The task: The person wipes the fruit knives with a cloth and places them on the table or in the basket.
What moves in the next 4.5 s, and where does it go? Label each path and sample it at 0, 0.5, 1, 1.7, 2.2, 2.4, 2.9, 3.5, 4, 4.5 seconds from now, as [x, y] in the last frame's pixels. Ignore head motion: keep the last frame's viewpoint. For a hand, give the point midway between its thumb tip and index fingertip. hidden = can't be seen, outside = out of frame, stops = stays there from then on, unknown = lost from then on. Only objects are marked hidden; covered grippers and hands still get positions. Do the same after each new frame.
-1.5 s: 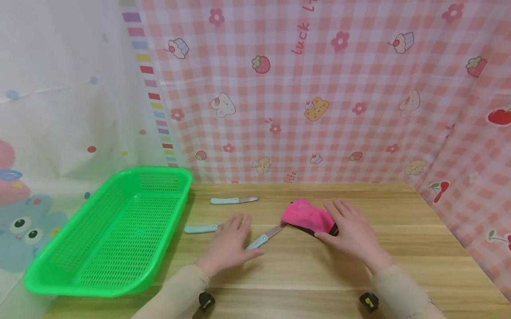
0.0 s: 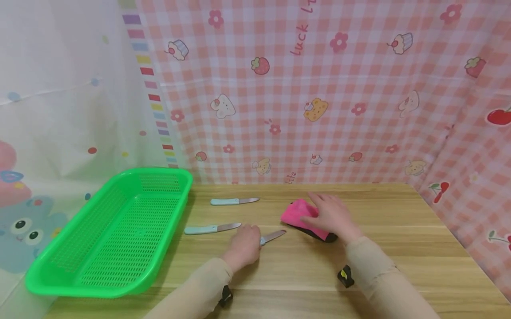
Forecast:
fruit knife with light blue handle: [263, 239] [247, 235] [241, 229] [244, 223] [247, 218] [249, 216] [254, 213] [264, 212] [268, 220] [273, 219]
pink cloth with black edge: [308, 220] [306, 220] [304, 216] [304, 218] [302, 221] [304, 223] [308, 213] [295, 205] [287, 211] [294, 202]
left hand: [255, 239] [242, 234] [237, 230] [240, 225] [245, 220] [247, 218] [253, 212] [264, 209] [269, 213] [271, 216]
right hand: [302, 203] [295, 201] [292, 207] [290, 212] [293, 215] [295, 218] [298, 208] [284, 199] [279, 204] [285, 197]

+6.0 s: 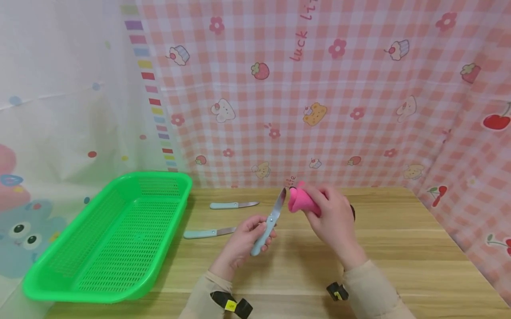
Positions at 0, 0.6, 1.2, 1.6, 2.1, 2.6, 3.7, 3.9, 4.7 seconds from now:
fruit knife with light blue handle: [271, 221] [271, 224] [273, 225] [276, 223] [275, 226] [267, 220] [271, 225] [272, 226] [273, 231]
pink cloth with black edge: [307, 201] [292, 217] [292, 215] [300, 204] [308, 198] [317, 201] [293, 220] [292, 221] [303, 207]
right hand: [299, 197] [283, 211] [284, 207] [292, 198] [299, 194] [310, 197] [285, 214] [283, 215] [295, 203]

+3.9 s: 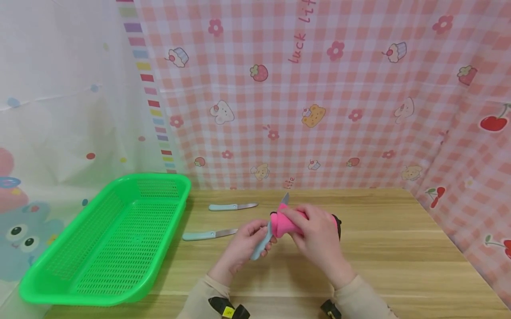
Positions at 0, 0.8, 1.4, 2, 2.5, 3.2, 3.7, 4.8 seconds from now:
fruit knife with light blue handle: [271, 228] [272, 232] [270, 230] [267, 225] [259, 209] [263, 210] [267, 213] [269, 216]
pink cloth with black edge: [291, 222] [302, 208] [320, 205] [324, 212] [325, 214] [322, 215] [299, 217] [318, 205]
left hand: [271, 226] [272, 231] [268, 230] [266, 224] [259, 209] [259, 209] [264, 212] [264, 214]
right hand: [282, 216] [294, 204] [312, 199] [317, 206] [317, 208] [314, 209] [283, 213] [307, 200]

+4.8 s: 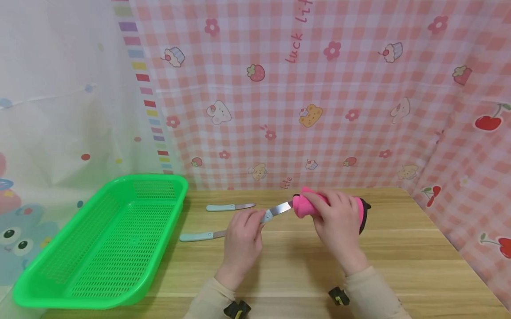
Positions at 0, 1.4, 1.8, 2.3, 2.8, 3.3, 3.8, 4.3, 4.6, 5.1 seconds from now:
fruit knife with light blue handle: [267, 216] [267, 219] [269, 218] [268, 217] [266, 217] [269, 220] [271, 220] [265, 217] [250, 205] [193, 171]
pink cloth with black edge: [315, 205] [297, 214] [311, 207] [322, 206] [317, 211] [298, 217] [310, 209] [323, 212] [325, 216] [338, 219]
left hand: [262, 214] [265, 216] [264, 216] [263, 216] [262, 215] [267, 215] [266, 217] [261, 216] [246, 204] [189, 174]
right hand: [305, 200] [283, 207] [299, 202] [312, 201] [309, 206] [285, 209] [301, 204] [315, 207] [318, 211] [330, 215]

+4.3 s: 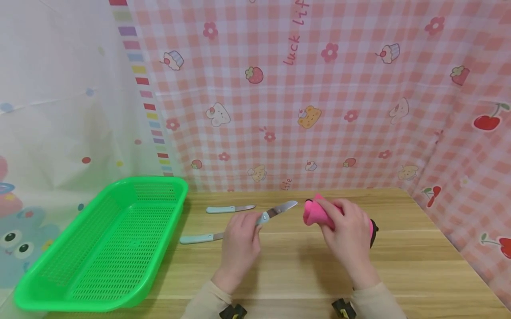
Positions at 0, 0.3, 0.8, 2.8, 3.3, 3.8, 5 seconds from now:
fruit knife with light blue handle: [263, 218] [248, 206] [191, 173] hidden hidden [121, 238] [121, 238]
pink cloth with black edge: [322, 213] [324, 217] [337, 220] [337, 228] [337, 229] [336, 229] [332, 227]
left hand: [260, 217] [245, 206] [188, 176] unknown
right hand: [314, 208] [317, 212] [330, 216] [330, 224] [329, 225] [329, 225] [324, 224]

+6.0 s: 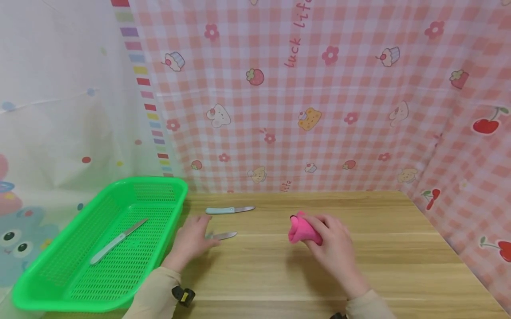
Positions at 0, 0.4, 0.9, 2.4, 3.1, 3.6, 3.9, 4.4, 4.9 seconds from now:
fruit knife with light blue handle: [211, 237] [211, 237] [210, 238] [239, 223] [257, 229] [264, 236] [265, 236] [267, 235] [259, 230]
pink cloth with black edge: [307, 229] [304, 229] [299, 227] [296, 227] [289, 230] [291, 232] [292, 232] [304, 222] [315, 216]
left hand: [216, 225] [211, 231] [206, 236] [238, 223] [256, 226] [264, 232] [265, 231] [266, 233] [258, 226]
right hand: [299, 225] [295, 224] [290, 223] [288, 224] [282, 224] [276, 226] [277, 225] [292, 216] [307, 212]

